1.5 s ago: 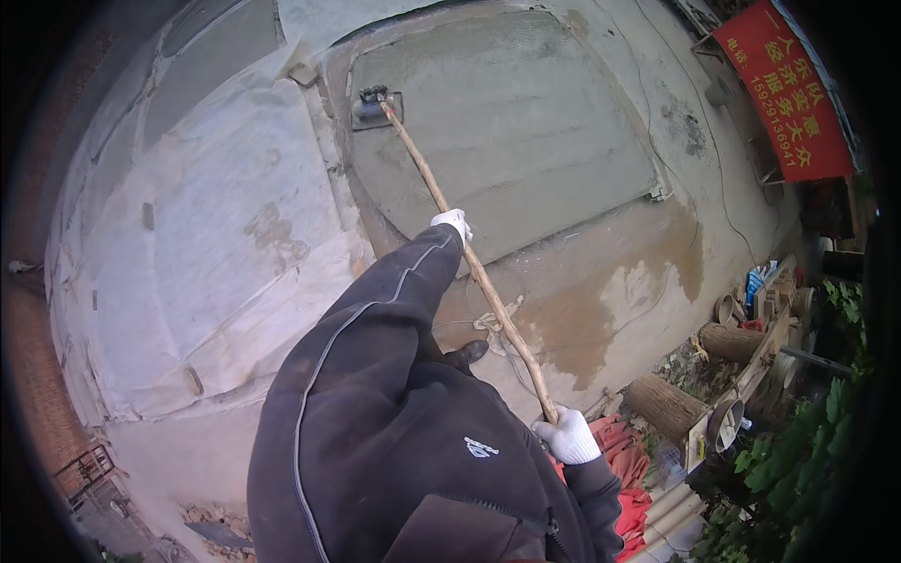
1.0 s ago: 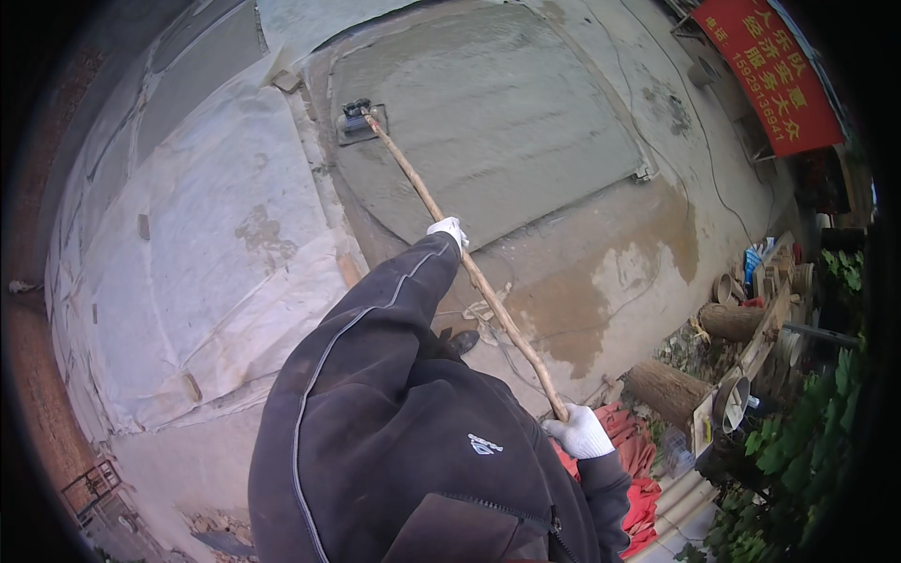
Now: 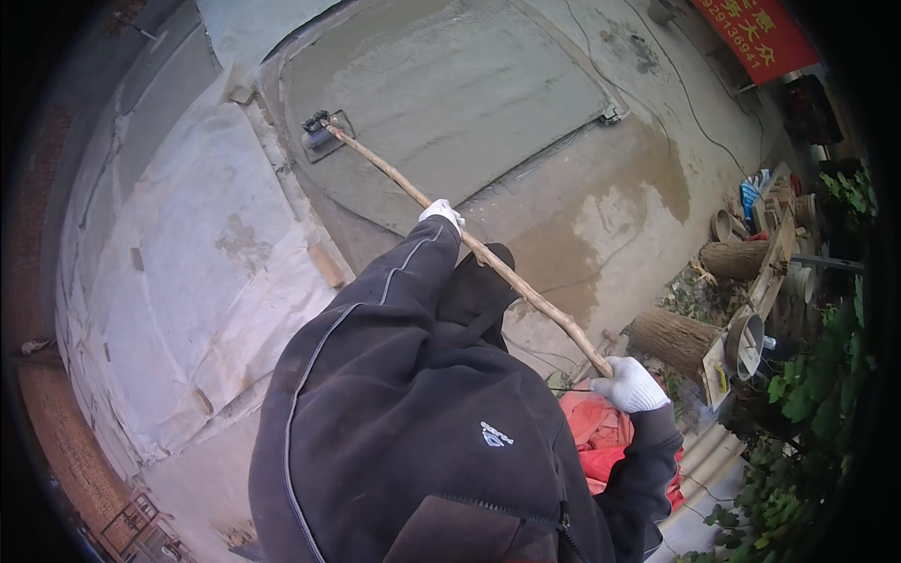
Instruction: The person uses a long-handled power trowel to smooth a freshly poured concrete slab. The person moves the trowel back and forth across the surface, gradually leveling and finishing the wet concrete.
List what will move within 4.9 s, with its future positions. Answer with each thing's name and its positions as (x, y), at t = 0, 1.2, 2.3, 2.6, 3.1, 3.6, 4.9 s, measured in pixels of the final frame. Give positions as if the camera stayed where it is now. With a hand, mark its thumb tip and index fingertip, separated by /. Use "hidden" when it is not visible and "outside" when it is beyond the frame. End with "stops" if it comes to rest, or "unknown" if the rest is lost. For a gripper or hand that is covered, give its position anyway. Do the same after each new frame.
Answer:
power trowel with long wooden handle: (418, 196) (510, 159) (539, 163) (539, 164) (540, 167) (534, 196) (494, 156)
left hand: (443, 201)/(447, 205) (519, 170)/(524, 172) (547, 167)/(547, 173) (550, 165)/(552, 175) (549, 169)/(551, 178) (561, 201)/(573, 210) (507, 158)/(519, 165)
right hand: (597, 386)/(600, 379) (718, 259)/(722, 255) (735, 247)/(740, 242) (739, 249)/(742, 241) (740, 254)/(742, 246) (721, 290)/(726, 289) (704, 240)/(706, 233)

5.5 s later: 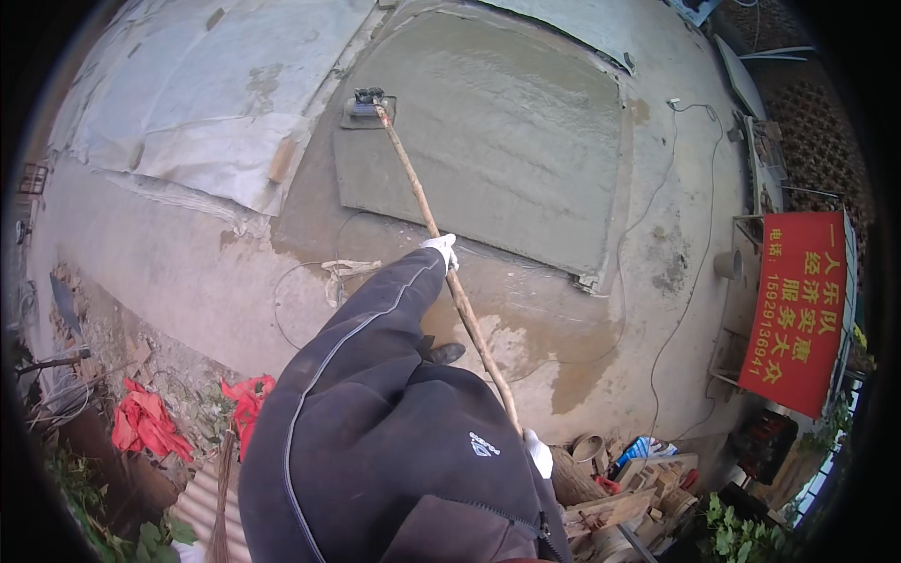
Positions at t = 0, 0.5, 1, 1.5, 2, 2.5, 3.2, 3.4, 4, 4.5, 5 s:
power trowel with long wooden handle: (428, 217) (431, 226) (433, 234) (431, 242) (430, 251) (436, 260) (443, 266) (441, 262) (439, 268) (440, 277) (435, 262)
left hand: (451, 233)/(452, 247) (453, 242)/(456, 254) (453, 248)/(452, 260) (451, 261)/(451, 274) (450, 269)/(451, 281) (455, 270)/(456, 286) (462, 275)/(463, 288) (458, 270)/(458, 277) (456, 276)/(459, 284) (456, 284)/(457, 293) (449, 264)/(446, 270)
right hand: (509, 438)/(522, 439) (514, 446)/(526, 445) (516, 450)/(526, 451) (512, 458)/(520, 459) (515, 467)/(517, 464) (518, 472)/(523, 469) (528, 477)/(535, 474) (529, 482)/(537, 481) (525, 494)/(532, 490) (526, 503)/(534, 501) (527, 511)/(538, 506)

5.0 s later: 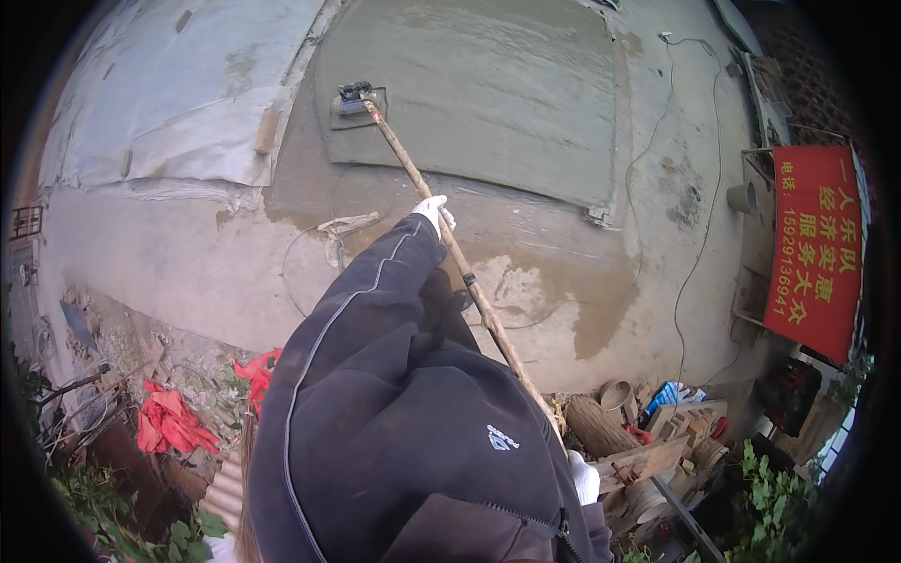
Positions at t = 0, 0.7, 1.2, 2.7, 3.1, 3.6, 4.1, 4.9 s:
power trowel with long wooden handle: (424, 190) (419, 210) (416, 218) (401, 213) (399, 168) (416, 181) (418, 193) (411, 212)
left hand: (443, 196)/(442, 204) (437, 222)/(434, 228) (434, 233)/(433, 237) (417, 262)/(416, 257) (404, 209)/(407, 206) (421, 226)/(422, 223) (428, 236)/(427, 234) (438, 249)/(427, 246)
right hand: (554, 463)/(567, 457) (536, 482)/(547, 484) (534, 492)/(541, 492) (505, 466)/(513, 468) (516, 440)/(520, 444) (540, 452)/(545, 457) (542, 459)/(555, 464) (535, 470)/(542, 472)

